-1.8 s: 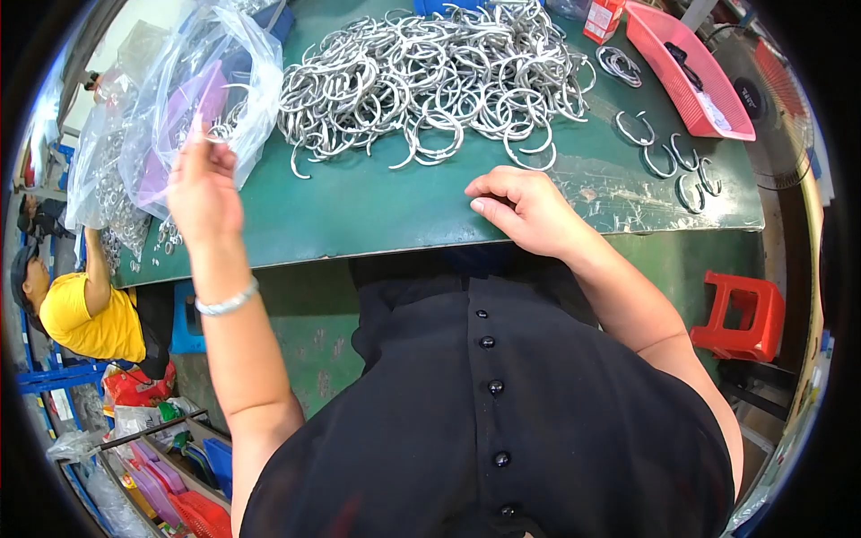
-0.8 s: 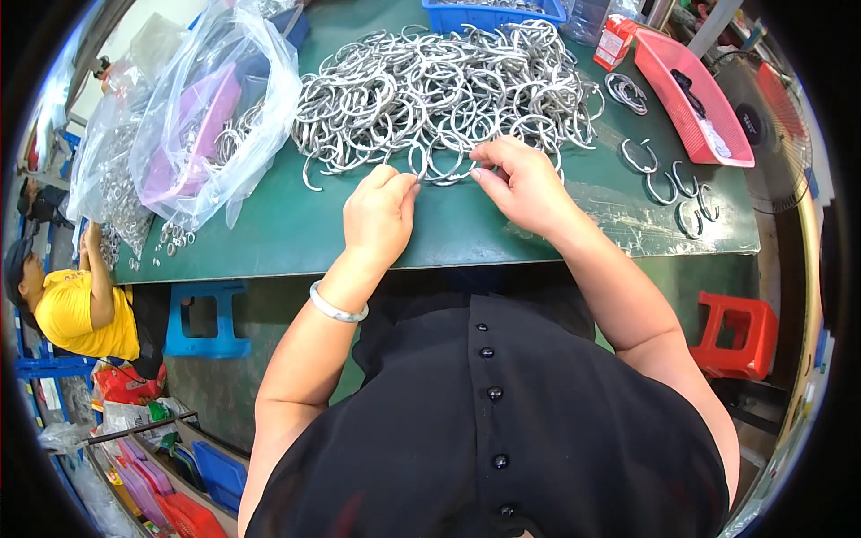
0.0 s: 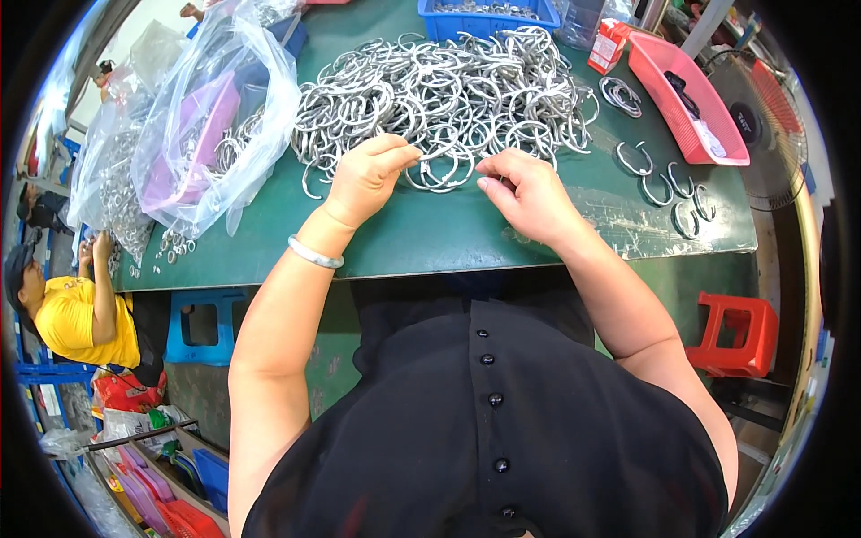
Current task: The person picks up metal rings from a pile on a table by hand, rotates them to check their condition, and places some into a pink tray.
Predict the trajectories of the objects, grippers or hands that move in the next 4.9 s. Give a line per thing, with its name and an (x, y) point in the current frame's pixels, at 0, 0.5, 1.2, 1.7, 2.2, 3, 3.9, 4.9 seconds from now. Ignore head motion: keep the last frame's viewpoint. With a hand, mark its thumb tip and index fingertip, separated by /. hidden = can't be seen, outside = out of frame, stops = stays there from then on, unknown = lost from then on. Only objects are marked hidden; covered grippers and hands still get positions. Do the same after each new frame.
silver open metal ring: (443, 165) (462, 201) (434, 208) (437, 213) (437, 216) (433, 228) (444, 228) (468, 225)
left hand: (408, 163)/(417, 153) (414, 220)/(440, 212) (393, 203)/(402, 184) (396, 209)/(402, 188) (401, 214)/(404, 188) (410, 219)/(418, 202) (428, 227)/(438, 210) (467, 257)/(465, 220)
right hand: (488, 181)/(484, 171) (490, 167)/(481, 182) (475, 210)/(469, 211) (470, 226)/(468, 217) (471, 233)/(468, 229) (458, 252)/(457, 244) (469, 248)/(470, 237) (478, 217)/(466, 221)

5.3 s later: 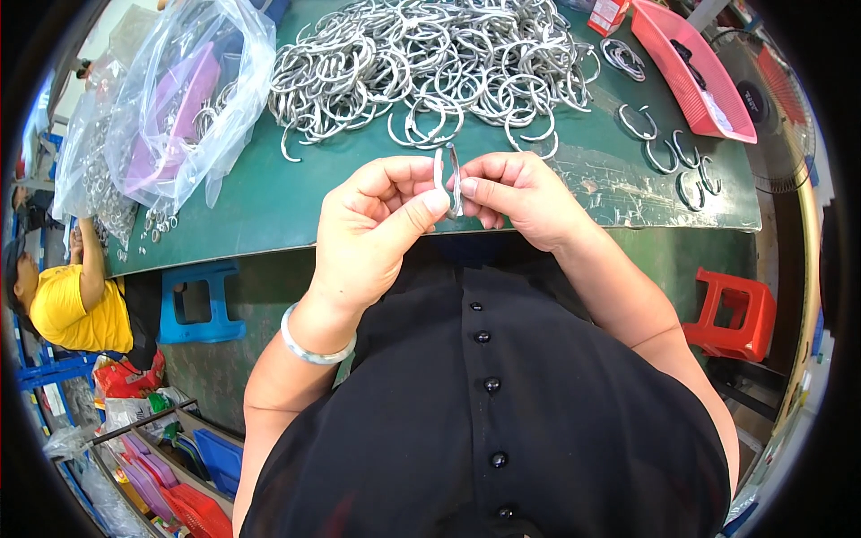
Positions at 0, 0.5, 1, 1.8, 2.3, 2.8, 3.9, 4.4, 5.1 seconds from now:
silver open metal ring: (448, 182) (435, 178) (440, 179) (442, 176) (438, 172) (436, 172) (391, 158) hidden hidden
left hand: (437, 200)/(436, 163) (410, 178)/(416, 154) (408, 184)/(424, 166) (405, 183)/(422, 166) (393, 175)/(408, 157) unknown
right hand: (464, 185)/(453, 190) (466, 186)/(461, 196) (463, 190)/(463, 199) (472, 186)/(469, 193) (477, 177)/(468, 188) (474, 176)/(464, 189) (465, 197)/(464, 209) (536, 162)/(535, 150) (547, 167)/(547, 162)

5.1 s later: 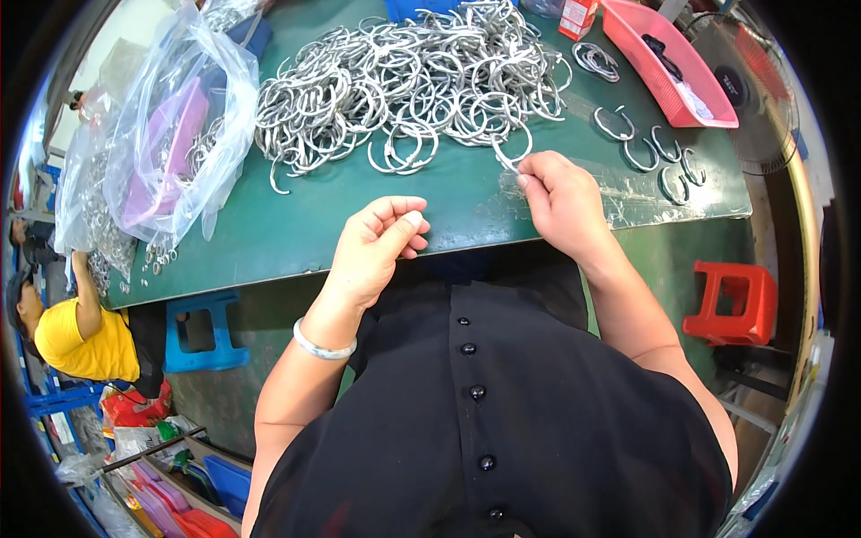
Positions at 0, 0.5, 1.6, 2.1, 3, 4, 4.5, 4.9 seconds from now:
silver open metal ring: (511, 152) (466, 184) (419, 208) (418, 211) (430, 222) (427, 224) (415, 233) (402, 223)
left hand: (415, 214)/(424, 206) (437, 207)/(454, 208) (379, 210)/(391, 221) (380, 210)/(390, 220) (398, 232)/(401, 226) (391, 239)/(391, 221) (398, 223)/(418, 222) (377, 218)/(392, 219)
right hand: (525, 180)/(524, 175) (477, 211)/(467, 212) (477, 200)/(457, 201) (472, 196)/(458, 208) (465, 211)/(456, 217) (471, 216)/(459, 203) (443, 257)/(446, 242) (439, 233)/(441, 228)

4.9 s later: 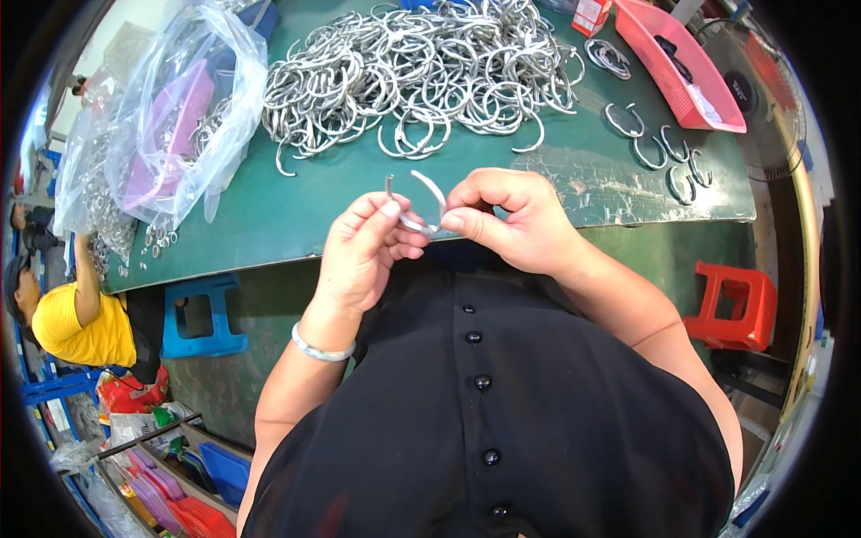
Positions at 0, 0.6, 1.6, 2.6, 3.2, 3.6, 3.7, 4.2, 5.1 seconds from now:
silver open metal ring: (409, 136) (409, 136) (404, 151) (415, 191) (411, 208) (414, 212) (416, 211) (437, 208) (427, 202)
left hand: (386, 202)/(401, 203) (233, 142)/(232, 133) (371, 154)/(376, 165) (373, 179)/(383, 187) (380, 187)/(400, 180) (385, 197)/(399, 178) (381, 198)/(393, 176) (393, 222)/(401, 198) (394, 193)/(399, 174)
right hand: (451, 217)/(452, 213) (456, 147)/(453, 122) (467, 160)/(462, 152) (456, 199)/(451, 189) (443, 235)/(440, 219) (448, 241)/(445, 224) (456, 233)/(454, 218) (474, 212)/(471, 203) (465, 216)/(458, 214)

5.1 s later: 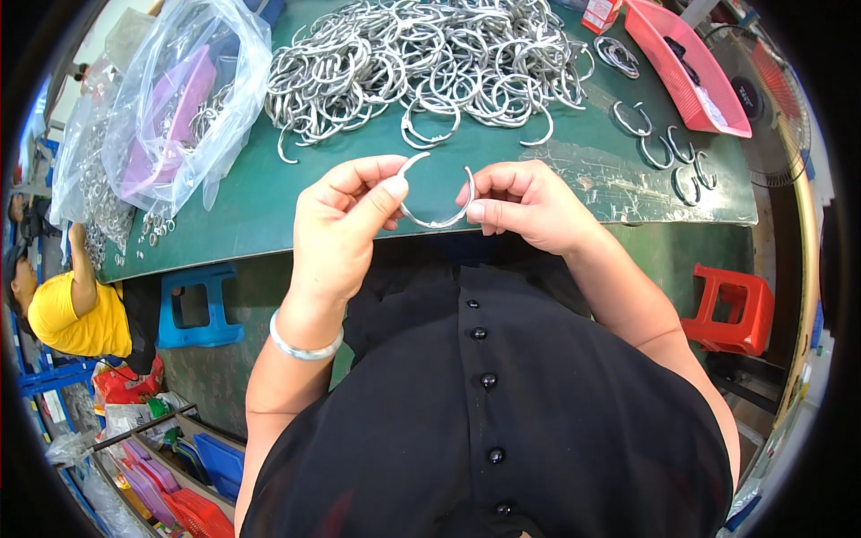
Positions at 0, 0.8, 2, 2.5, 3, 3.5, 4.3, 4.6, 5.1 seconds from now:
silver open metal ring: (436, 192) (435, 192) (164, 113) hidden hidden hidden hidden hidden hidden
silver open metal ring: (433, 117) (433, 117) (433, 117) (438, 109) (433, 165) (428, 174) (426, 173) (428, 174) (445, 180)
left hand: (402, 181)/(407, 163) (392, 177)/(402, 168) (165, 124)/(173, 122) (314, 152)/(321, 138) (387, 171)/(408, 161) (378, 172)/(399, 172) (376, 168)/(391, 173) (379, 172)/(395, 174) (396, 207)/(403, 186)
right hand: (473, 208)/(465, 206) (473, 200)/(467, 212) (463, 138)/(464, 125) (467, 110)/(467, 120) (477, 150)/(471, 164) (473, 163)/(461, 172) (462, 185)/(457, 177) (466, 185)/(461, 180) (479, 177)/(474, 164)

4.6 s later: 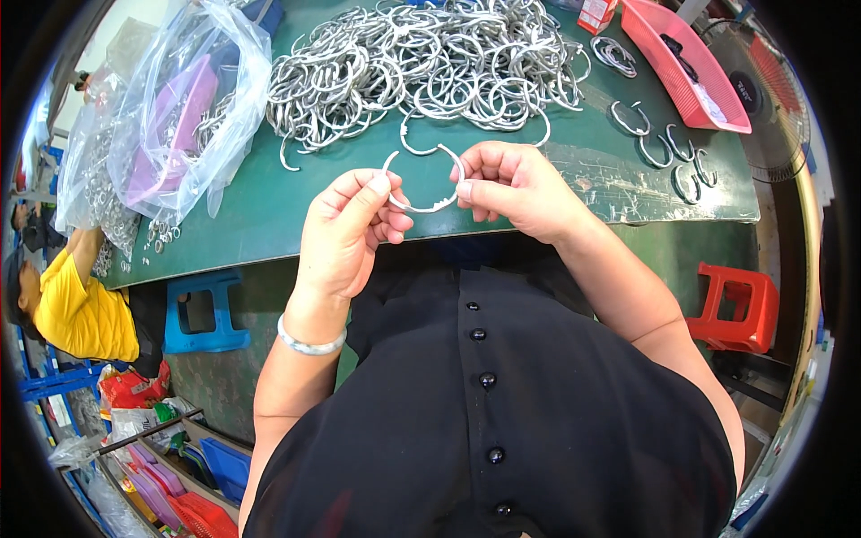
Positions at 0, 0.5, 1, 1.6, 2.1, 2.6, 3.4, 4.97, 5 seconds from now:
silver open metal ring: (422, 180) (438, 186) (449, 189) (423, 186) (419, 198) (388, 177) hidden hidden hidden
silver open metal ring: (422, 132) (422, 132) (422, 132) (422, 132) (422, 132) (422, 132) (430, 182) (418, 194) (418, 195)
left hand: (377, 179)/(393, 180) (394, 212)/(400, 192) (417, 218)/(418, 196) (380, 189)/(388, 168) (399, 188)/(417, 177) (353, 185)/(364, 178) (287, 163)/(299, 150) (374, 195)/(393, 187) (375, 195)/(392, 187)
right hand: (462, 190)/(459, 185) (475, 181)/(470, 168) (475, 184)/(468, 169) (472, 193)/(466, 184) (442, 227)/(443, 208) (439, 180)/(440, 167) (460, 197)/(461, 185) (465, 187)/(453, 187) (465, 187)/(453, 187)

